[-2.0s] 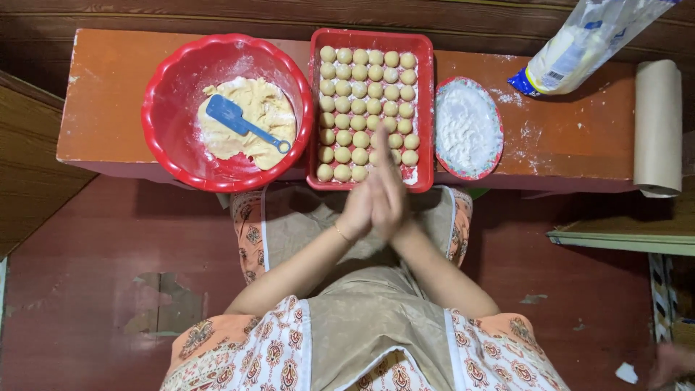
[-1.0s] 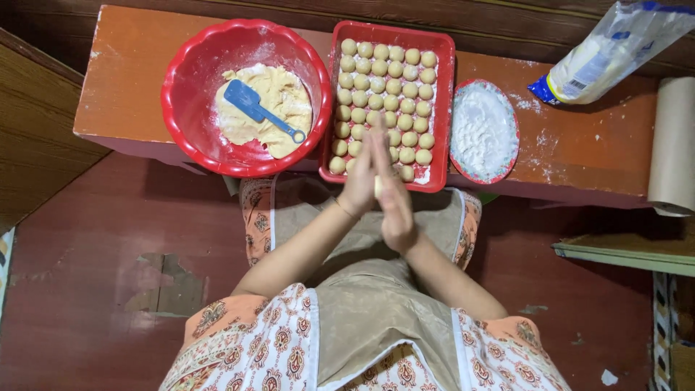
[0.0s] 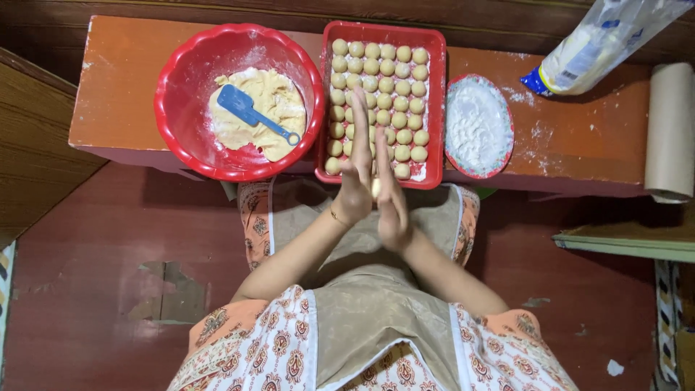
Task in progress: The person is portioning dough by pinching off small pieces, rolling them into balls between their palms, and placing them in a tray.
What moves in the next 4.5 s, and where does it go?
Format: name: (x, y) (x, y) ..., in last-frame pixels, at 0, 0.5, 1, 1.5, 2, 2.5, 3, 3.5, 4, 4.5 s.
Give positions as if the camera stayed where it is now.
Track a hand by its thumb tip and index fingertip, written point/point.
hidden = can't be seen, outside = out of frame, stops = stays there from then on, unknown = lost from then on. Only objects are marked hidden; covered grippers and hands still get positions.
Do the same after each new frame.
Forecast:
small pale dough piece: (376, 188) (409, 188) (401, 179) (394, 172) (389, 166) (392, 168) (386, 174) (374, 172) (381, 172) (370, 182)
left hand: (341, 171)/(358, 94) (397, 233)/(425, 188) (414, 254)/(431, 159) (389, 178)/(379, 115) (389, 167)/(390, 150) (391, 172)/(387, 158) (388, 174)/(387, 164) (374, 176)/(367, 157) (378, 176)/(373, 167) (375, 173)/(374, 169)
right hand: (383, 194)/(381, 133) (464, 138)/(431, 87) (428, 160)/(417, 129) (393, 187)/(369, 183) (421, 154)/(430, 114) (390, 176)/(397, 160) (393, 172)/(396, 164) (391, 176)/(387, 163) (395, 170)/(390, 150) (379, 177)/(377, 166)

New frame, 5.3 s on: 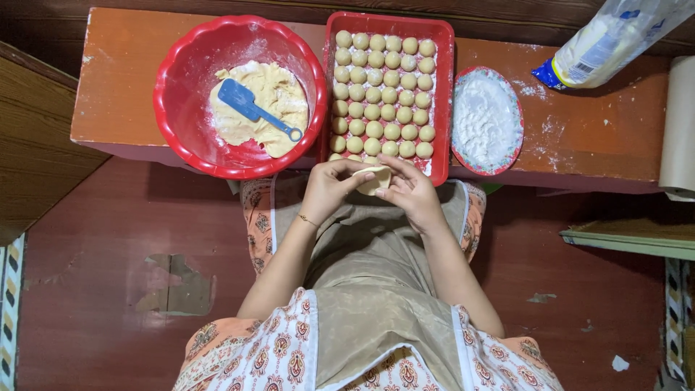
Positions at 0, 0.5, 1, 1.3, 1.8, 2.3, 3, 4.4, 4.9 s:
right hand: (371, 195)/(380, 156) (381, 179)/(383, 167) (383, 180)/(386, 169) (371, 198)/(378, 157) (388, 171)/(390, 162) (386, 173)/(384, 156) (395, 173)/(395, 153) (399, 173)/(402, 165) (376, 178)/(390, 176)

